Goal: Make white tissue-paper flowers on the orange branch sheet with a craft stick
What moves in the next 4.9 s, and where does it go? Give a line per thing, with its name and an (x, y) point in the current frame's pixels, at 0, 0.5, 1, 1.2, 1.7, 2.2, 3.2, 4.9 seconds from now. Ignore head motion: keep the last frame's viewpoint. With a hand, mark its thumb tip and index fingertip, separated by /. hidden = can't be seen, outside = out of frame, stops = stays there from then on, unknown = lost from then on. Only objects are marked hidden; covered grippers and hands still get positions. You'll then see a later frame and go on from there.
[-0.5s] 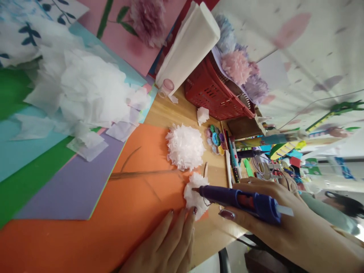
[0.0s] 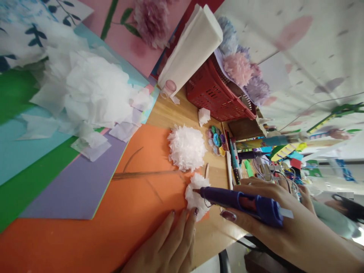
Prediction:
blue hot glue gun: (243, 202) (251, 204) (247, 224) (250, 230) (248, 231) (245, 227) (245, 229) (229, 197)
right hand: (224, 203)/(235, 222) (231, 215)/(228, 212) (216, 226)/(233, 234) (217, 233)/(231, 237) (215, 238)/(236, 243) (215, 231)/(236, 240) (213, 235)/(237, 243) (204, 205)/(222, 214)

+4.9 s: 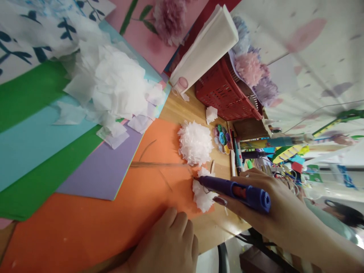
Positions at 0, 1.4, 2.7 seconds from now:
blue hot glue gun: (236, 190) (252, 214) (225, 238)
right hand: (212, 196)/(228, 206) (223, 216)/(247, 226) (214, 228)/(226, 231)

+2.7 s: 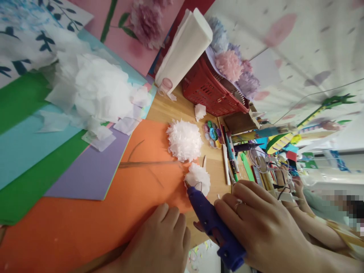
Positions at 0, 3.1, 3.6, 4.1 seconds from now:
blue hot glue gun: (215, 226) (275, 203) stops
orange sheet with drawn branch: (136, 196) hidden (143, 209) (139, 194)
wooden craft stick: (204, 162) (204, 162) (205, 160) (215, 159)
right hand: (202, 217)/(216, 219) (205, 161)/(201, 166) (199, 155)/(197, 160) (212, 161)/(205, 154)

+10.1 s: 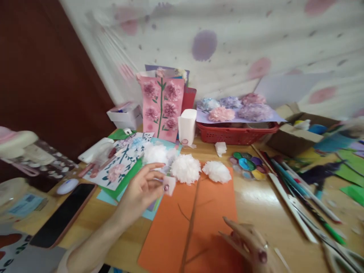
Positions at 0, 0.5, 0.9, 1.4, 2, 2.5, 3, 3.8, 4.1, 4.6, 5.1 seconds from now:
wooden craft stick: (245, 244) (281, 265) (273, 259) (274, 260) (289, 264) (276, 266) (277, 268) (275, 272) outside outside (276, 266)
small white tissue square: (169, 185) (221, 222) (219, 233) (220, 233) (221, 229) (216, 231) (207, 212) (203, 171) (203, 171) (203, 168) hidden
left hand: (162, 185)/(158, 168) (214, 222)/(211, 200) (208, 227)/(208, 202) (209, 230)/(210, 205) (213, 232)/(210, 206) (210, 230)/(212, 208) (201, 211)/(200, 193) (196, 175)/(190, 157) (198, 175)/(191, 157) (198, 173)/(193, 158) (190, 190)/(195, 188)
right hand: (251, 244)/(226, 225) (266, 233)/(242, 233) (257, 229)/(240, 232) (258, 233)/(239, 233) (278, 236)/(256, 238) (259, 237)/(239, 237) (255, 238)/(237, 238) (247, 239)/(231, 246) (247, 240)/(232, 250) (248, 240)/(233, 248) (243, 242)/(240, 246)

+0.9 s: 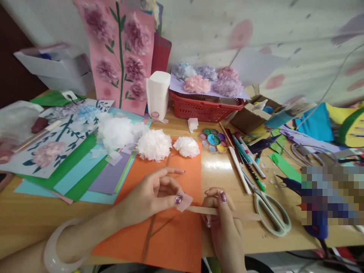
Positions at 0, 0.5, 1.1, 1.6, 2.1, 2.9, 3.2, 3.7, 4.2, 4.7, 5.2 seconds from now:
wooden craft stick: (223, 213) (224, 215) (234, 215) (224, 218) (224, 218) (222, 221) (224, 224) (223, 223) (223, 217) (186, 182) (178, 178)
small white tissue square: (184, 202) (184, 202) (185, 198) (181, 200) (174, 185) (174, 147) (174, 146) (174, 144) hidden hidden hidden
left hand: (174, 199)/(176, 175) (175, 201)/(178, 178) (178, 202)/(177, 179) (176, 201)/(179, 180) (168, 185)/(168, 168) (166, 151)/(161, 132) (168, 151)/(162, 133) (169, 149)/(164, 133) (159, 166)/(164, 163) (152, 175)/(167, 164) (151, 175)/(164, 172)
right hand: (215, 193)/(201, 197) (215, 196)/(200, 198) (229, 196)/(213, 199) (216, 199)/(200, 201) (212, 200)/(198, 202) (206, 202)/(192, 209) (206, 203)/(192, 212) (207, 203)/(193, 211) (202, 204)/(199, 207) (177, 173)/(170, 164) (173, 173)/(165, 166)

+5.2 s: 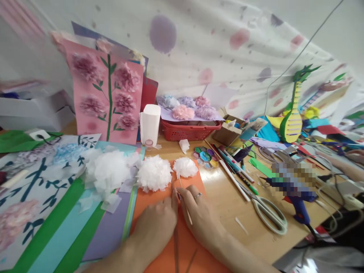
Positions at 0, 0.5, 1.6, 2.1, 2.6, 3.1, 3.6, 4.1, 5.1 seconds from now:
wooden craft stick: (185, 203) (180, 199) hidden hidden (221, 222) (204, 219) (190, 207) (188, 202) (193, 211)
small white tissue square: hidden hidden hidden hidden (140, 190) (181, 189) (180, 179) hidden hidden
left hand: (156, 209)/(166, 200) (157, 210)/(166, 202) (146, 191)/(156, 186) (110, 182)/(119, 163) (130, 182)/(125, 161) (174, 183)/(182, 169) (174, 176)/(180, 162) (170, 198)/(170, 201) (162, 202)/(167, 195)

